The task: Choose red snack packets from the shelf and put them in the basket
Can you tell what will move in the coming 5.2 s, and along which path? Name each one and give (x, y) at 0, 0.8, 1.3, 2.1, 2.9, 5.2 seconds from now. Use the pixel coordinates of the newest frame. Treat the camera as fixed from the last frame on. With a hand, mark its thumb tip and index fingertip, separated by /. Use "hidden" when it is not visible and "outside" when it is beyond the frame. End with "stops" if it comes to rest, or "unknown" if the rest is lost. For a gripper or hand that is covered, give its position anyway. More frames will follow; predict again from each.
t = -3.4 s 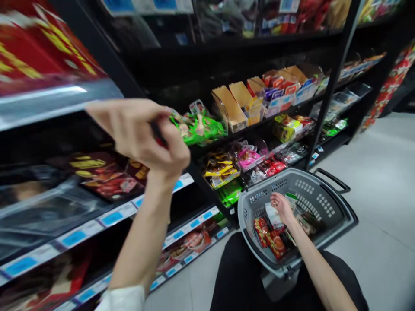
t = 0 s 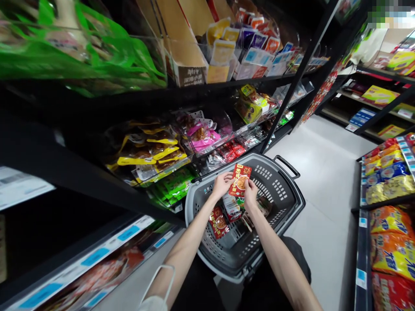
red snack packet with a bowl picture: (241, 181) (244, 183) (246, 188) (236, 186) (234, 186) (227, 185)
left hand: (235, 180)/(235, 175) (241, 181)/(239, 178) (243, 194)/(241, 183) (228, 190)/(227, 184) (224, 196)/(223, 191) (218, 195)/(215, 190)

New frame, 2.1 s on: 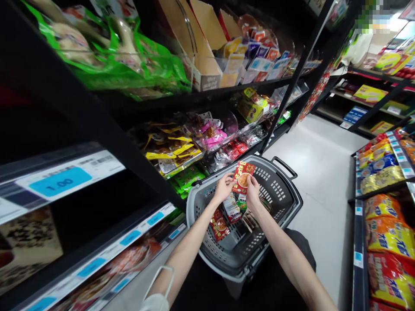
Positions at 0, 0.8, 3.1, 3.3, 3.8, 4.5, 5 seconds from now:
red snack packet with a bowl picture: (243, 178) (243, 177) (234, 177) (238, 178) (242, 180) (241, 179) (234, 185)
left hand: (238, 181)/(235, 175) (236, 183)/(234, 181) (231, 182)/(227, 179) (233, 183)/(230, 180) (236, 185)/(234, 183) (234, 184)/(231, 183) (229, 181)/(230, 179)
right hand: (248, 176)/(246, 176) (249, 175)/(246, 175) (244, 196)/(252, 192) (253, 180)/(254, 176) (247, 178)/(243, 182) (246, 178)/(241, 181) (240, 181)/(236, 188)

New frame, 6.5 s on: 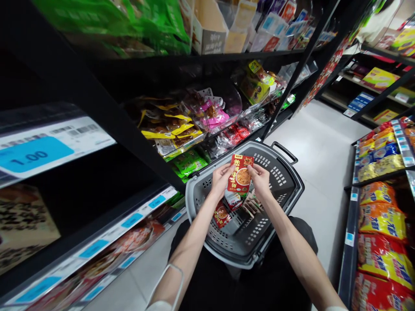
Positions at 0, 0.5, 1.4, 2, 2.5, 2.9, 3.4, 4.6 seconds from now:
red snack packet with a bowl picture: (241, 174) (246, 169) stops
left hand: (237, 167)/(236, 164) (242, 174)/(241, 169) (245, 178)/(242, 171) (243, 174)/(242, 170) (242, 173)/(241, 169) (241, 172)/(241, 169) (240, 170)/(241, 170) (241, 176)/(242, 170)

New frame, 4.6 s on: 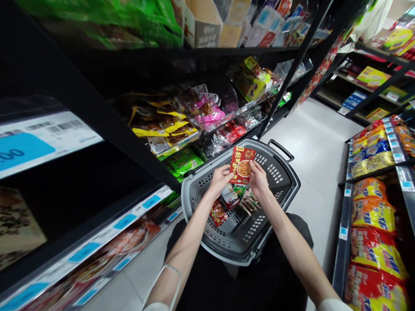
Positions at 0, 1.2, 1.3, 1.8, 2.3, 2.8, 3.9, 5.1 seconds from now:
left hand: (238, 174)/(238, 168) (235, 170)/(236, 166) (235, 169)/(233, 163) (246, 178)/(241, 163) (237, 168)/(236, 162) (234, 166)/(233, 161) stops

